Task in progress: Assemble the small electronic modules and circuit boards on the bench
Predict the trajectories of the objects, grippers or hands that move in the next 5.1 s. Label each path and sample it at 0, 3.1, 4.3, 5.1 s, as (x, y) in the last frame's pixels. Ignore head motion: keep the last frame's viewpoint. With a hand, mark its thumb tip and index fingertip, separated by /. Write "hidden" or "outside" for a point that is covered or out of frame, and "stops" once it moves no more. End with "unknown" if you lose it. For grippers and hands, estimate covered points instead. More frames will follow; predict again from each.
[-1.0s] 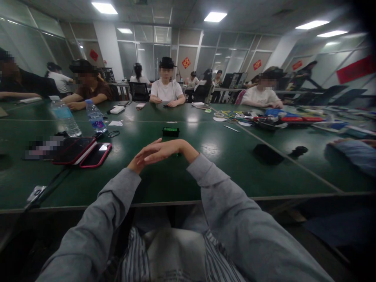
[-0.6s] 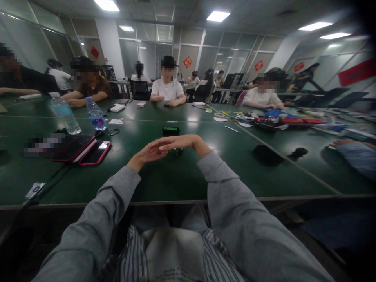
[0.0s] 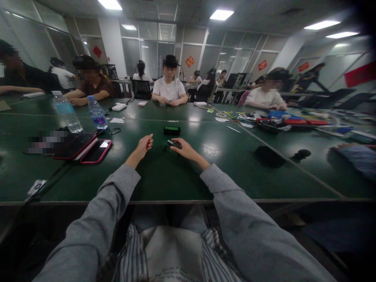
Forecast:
small green circuit board module: (172, 146) hidden (153, 148) (153, 150)
black plastic enclosure: (270, 157) hidden (153, 155) (156, 153)

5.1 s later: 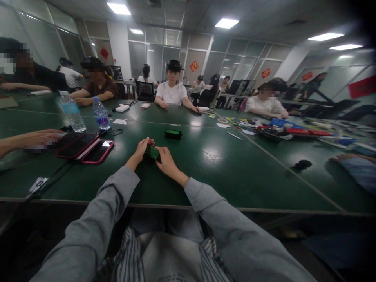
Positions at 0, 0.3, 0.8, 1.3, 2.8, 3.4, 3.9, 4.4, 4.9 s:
black plastic enclosure: (157, 158) (157, 158) (153, 157) (153, 157) (160, 155) (148, 155) (149, 155) (153, 147) (160, 149)
left hand: (150, 137)/(153, 141) (149, 137)/(154, 143) (149, 136)/(154, 144) (149, 137)/(155, 144) (149, 137)/(155, 144) (142, 134)/(147, 140) (143, 135)/(148, 141) unknown
right hand: (158, 161)/(156, 148) (159, 161)/(156, 148) (154, 156)/(155, 148) (155, 157)/(155, 148) (156, 156)/(159, 147) (146, 164)/(148, 148) (148, 164)/(149, 150) (154, 155)/(155, 142) (161, 157)/(161, 144)

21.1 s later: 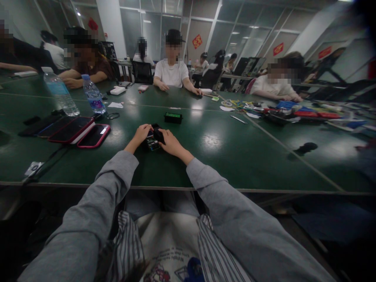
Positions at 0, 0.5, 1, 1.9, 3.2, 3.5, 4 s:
black plastic enclosure: (158, 134) (158, 134) (159, 134) (158, 134) (167, 131) stops
right hand: (160, 143)/(159, 130) (160, 143)/(159, 130) (160, 143)/(159, 130) (160, 144)/(159, 130) (168, 137)/(169, 127) (167, 135)/(169, 127) (167, 134)/(168, 127)

